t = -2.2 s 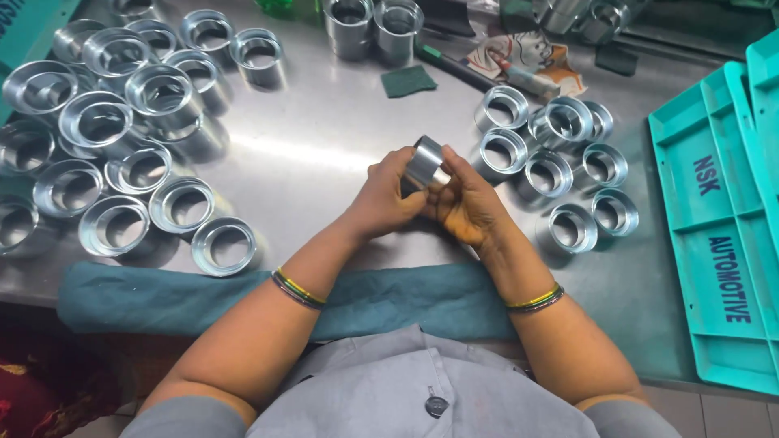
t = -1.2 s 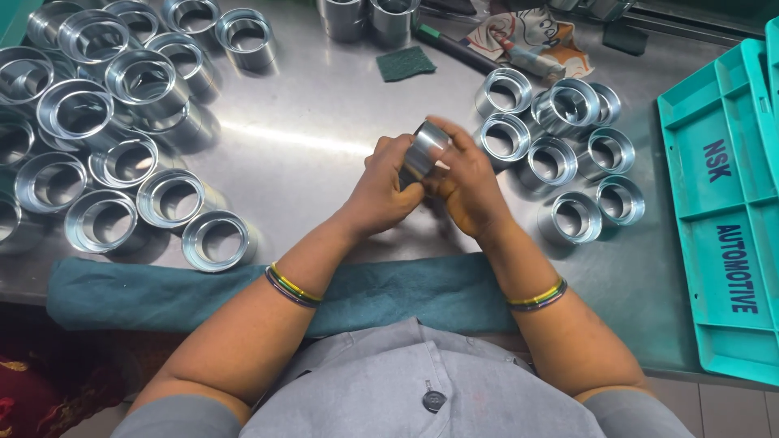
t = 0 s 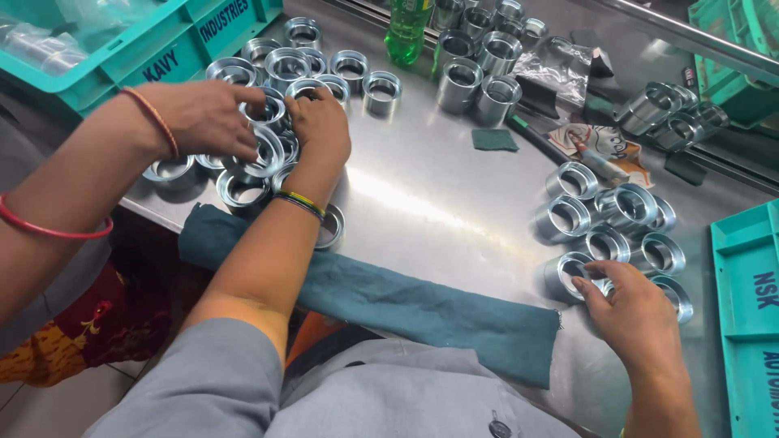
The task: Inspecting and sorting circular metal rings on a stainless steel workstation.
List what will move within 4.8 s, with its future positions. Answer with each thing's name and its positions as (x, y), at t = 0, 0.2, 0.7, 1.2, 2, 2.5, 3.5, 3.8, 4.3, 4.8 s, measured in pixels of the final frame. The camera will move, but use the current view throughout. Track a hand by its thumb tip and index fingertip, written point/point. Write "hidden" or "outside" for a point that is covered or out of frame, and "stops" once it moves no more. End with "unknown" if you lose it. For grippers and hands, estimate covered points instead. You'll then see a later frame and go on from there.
shiny steel ring: (572, 276) (564, 277) (598, 280) stops
shiny steel ring: (309, 97) (328, 109) (502, 186) (517, 213) (516, 217) (507, 212) (606, 213) stops
shiny steel ring: hidden hidden (428, 184) (428, 184) (428, 184) (428, 184) (486, 194) (520, 227) stops
left hand: (326, 107)/(315, 92) (346, 125)/(341, 120) (500, 213)/(499, 190) (495, 243)/(510, 206) (498, 248)/(510, 215) (491, 206)/(496, 206) (485, 220)/(485, 198) (494, 253)/(518, 218) (499, 256)/(516, 219) (498, 250)/(514, 216)
right hand: (572, 282)/(588, 269) (551, 267)/(562, 252) (538, 205)/(497, 211) (530, 218)/(512, 205) (524, 216)/(512, 205) (532, 214)/(510, 216) (511, 221)/(527, 204) (529, 215)/(515, 209) (524, 218)/(511, 205) (530, 214)/(512, 202)

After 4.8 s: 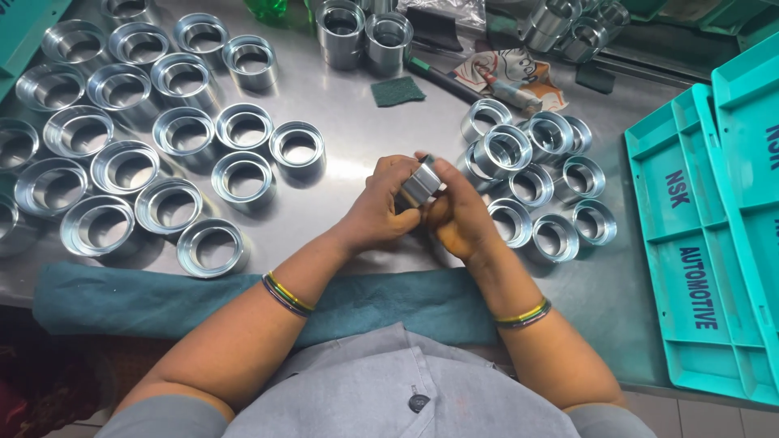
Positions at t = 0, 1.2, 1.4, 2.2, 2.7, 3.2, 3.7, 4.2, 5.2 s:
shiny steel ring: (421, 184) (478, 193) stops
shiny steel ring: (297, 148) (367, 137) (399, 151) (410, 153) (412, 151) (411, 155) (411, 155) (409, 142) (545, 191)
shiny steel ring: hidden hidden hidden (283, 90) (283, 90) (283, 90) (283, 90) (283, 90) (340, 129)
left hand: (417, 210)/(424, 170) (377, 155)/(366, 144) (396, 175)/(392, 142) (408, 189)/(408, 144) (411, 188)/(414, 144) (407, 190)/(414, 144) (425, 193)/(420, 147) (391, 147)/(412, 153) (362, 151)/(342, 127)
right hand: (438, 166)/(420, 155) (400, 174)/(403, 167) (424, 131)/(379, 159) (415, 166)/(415, 131) (416, 165)/(414, 132) (426, 158)/(415, 139) (444, 136)/(399, 169) (407, 171)/(417, 125) (473, 200)/(477, 176)

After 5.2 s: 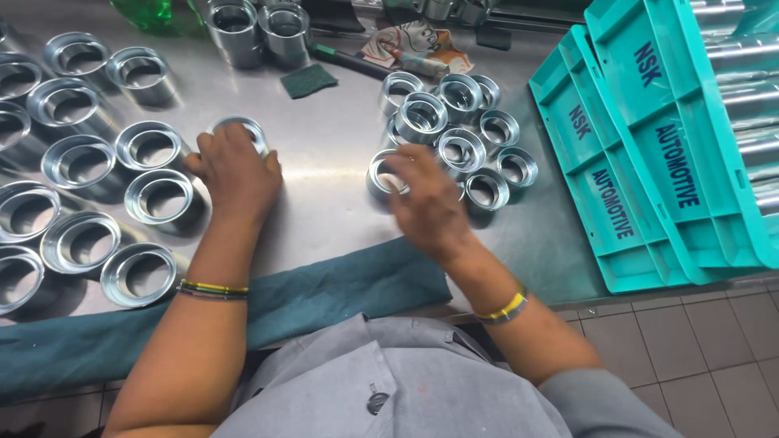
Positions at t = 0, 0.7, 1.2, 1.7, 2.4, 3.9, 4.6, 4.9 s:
shiny steel ring: (240, 139) (304, 156) (309, 159) (297, 165) (400, 164) (416, 167) stops
shiny steel ring: (151, 148) (151, 148) (151, 148) (151, 148) (151, 148) (309, 152) (305, 153) (358, 118)
shiny steel ring: (161, 198) (161, 198) (161, 198) (161, 198) (161, 198) (161, 198) (164, 201) (203, 182)
left hand: (274, 156)/(245, 136) (321, 194)/(312, 149) (324, 199)/(320, 146) (312, 180)/(311, 158) (247, 148)/(177, 117) (313, 192)/(308, 146) (273, 144)/(221, 127) (292, 167)/(243, 125)
right hand: (389, 184)/(387, 160) (322, 159)/(313, 131) (336, 149)/(320, 141) (336, 151)/(320, 147) (395, 192)/(402, 172) (328, 144)/(310, 133) (310, 177)/(315, 157) (349, 134)/(355, 133)

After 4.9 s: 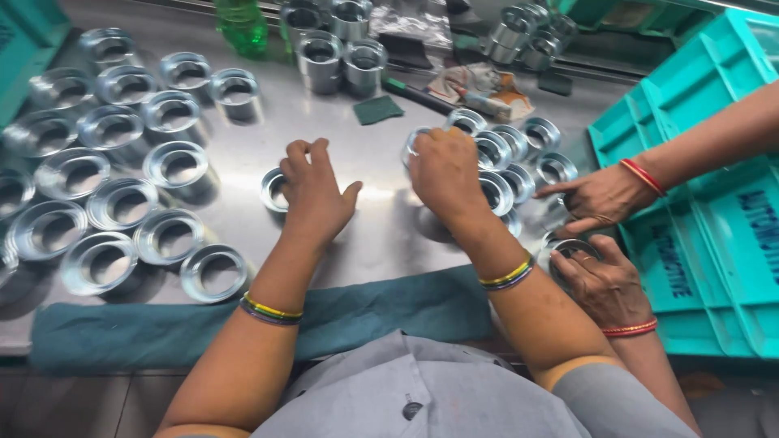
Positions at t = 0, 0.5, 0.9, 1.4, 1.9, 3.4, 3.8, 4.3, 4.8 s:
shiny steel ring: (487, 228) (487, 228) (487, 228) (487, 228) (487, 228) (587, 268) (598, 268) stops
shiny steel ring: (489, 151) (489, 151) (489, 151) (489, 151) (489, 151) (570, 177) (587, 181) stops
shiny steel ring: (492, 195) (492, 195) (492, 195) (492, 195) (492, 195) (569, 236) (583, 239) stops
shiny steel ring: (424, 148) (420, 152) (420, 152) (420, 152) (420, 152) (461, 165) (475, 165) stops
shiny steel ring: (284, 191) (355, 174) (378, 178) (376, 175) (351, 182) hidden (528, 216) stops
shiny steel ring: (236, 92) (236, 92) (236, 92) (236, 92) (236, 92) (236, 92) (269, 146) (380, 178) (390, 182)
shiny steel ring: (539, 136) (539, 136) (539, 136) (539, 136) (539, 136) (555, 125) (572, 128) stops
left hand: (356, 186)/(319, 145) (371, 197)/(360, 175) (377, 213)/(374, 171) (375, 212)/(375, 168) (318, 144)/(342, 167) (276, 125)/(260, 117) (297, 157)/(286, 153) (378, 207)/(380, 173) (386, 215)/(391, 167)
right hand: (411, 162)/(417, 161) (397, 173)/(365, 196) (402, 162)/(376, 170) (391, 173)/(380, 152) (390, 168)/(374, 182) (454, 196)/(465, 162) (389, 210)/(389, 186) (416, 160)/(372, 183) (409, 171)/(387, 169)

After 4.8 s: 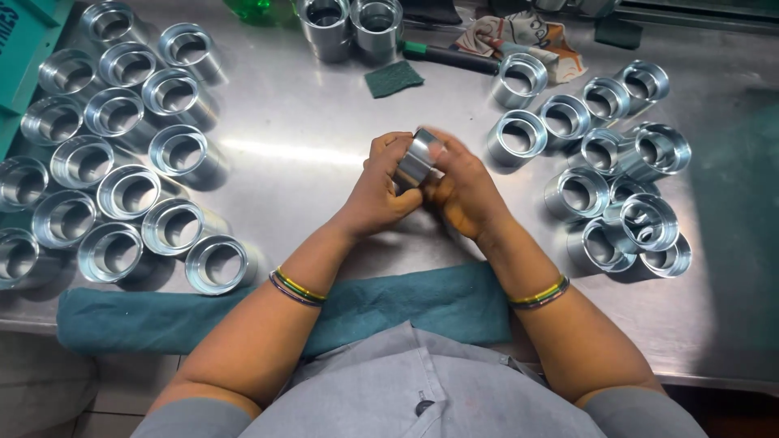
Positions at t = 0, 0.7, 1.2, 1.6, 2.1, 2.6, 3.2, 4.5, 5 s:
shiny steel ring: (420, 157) (412, 152) (415, 184) (534, 170) (520, 178) stops
shiny steel ring: (184, 155) (184, 155) (184, 155) (299, 126) (425, 154) (420, 153) (417, 158) (560, 102) (560, 102)
shiny steel ring: (175, 96) (175, 96) (175, 96) (175, 96) (175, 96) (175, 96) (175, 96) (271, 118) (406, 159)
left hand: (416, 192)/(421, 140) (417, 174)/(417, 147) (336, 124)/(301, 110) (353, 141)/(304, 109) (421, 184)/(422, 149) (415, 190)/(420, 141) (419, 193)/(420, 141) (296, 122)/(277, 117) (413, 190)/(410, 145)
right hand: (440, 144)/(417, 142) (429, 153)/(422, 134) (420, 201)/(423, 206) (501, 180)/(492, 172) (449, 135)/(408, 163) (433, 157)/(423, 135) (437, 144)/(418, 130) (417, 165)/(414, 153) (426, 161)/(417, 139)

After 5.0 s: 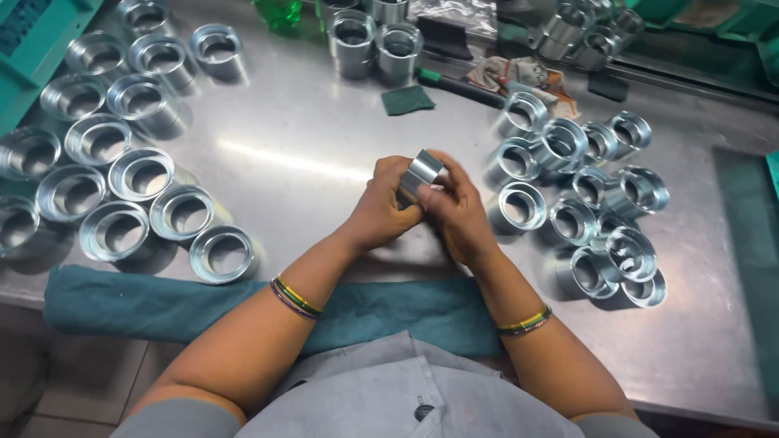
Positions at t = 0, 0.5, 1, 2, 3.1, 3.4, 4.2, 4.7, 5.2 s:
shiny steel ring: (420, 175) (426, 179) (402, 166) (356, 1) (348, 21) stops
shiny steel ring: (218, 50) (218, 50) (218, 50) (218, 50) (424, 179) (424, 180) (402, 163) (407, 168) (429, 184)
left hand: (417, 207)/(419, 163) (432, 219)/(432, 170) (426, 194)/(430, 165) (361, 50)/(357, 17) (424, 213)/(426, 171) (426, 214)/(430, 167) (418, 178)/(413, 169) (416, 198)/(412, 171) (416, 218)/(431, 181)
right hand: (436, 180)/(427, 159) (454, 161)/(408, 201) (451, 163)/(409, 211) (413, 194)/(403, 207) (438, 173)/(425, 174) (453, 158)/(420, 180) (447, 165)/(403, 217) (439, 168)/(410, 184) (451, 165)/(427, 173)

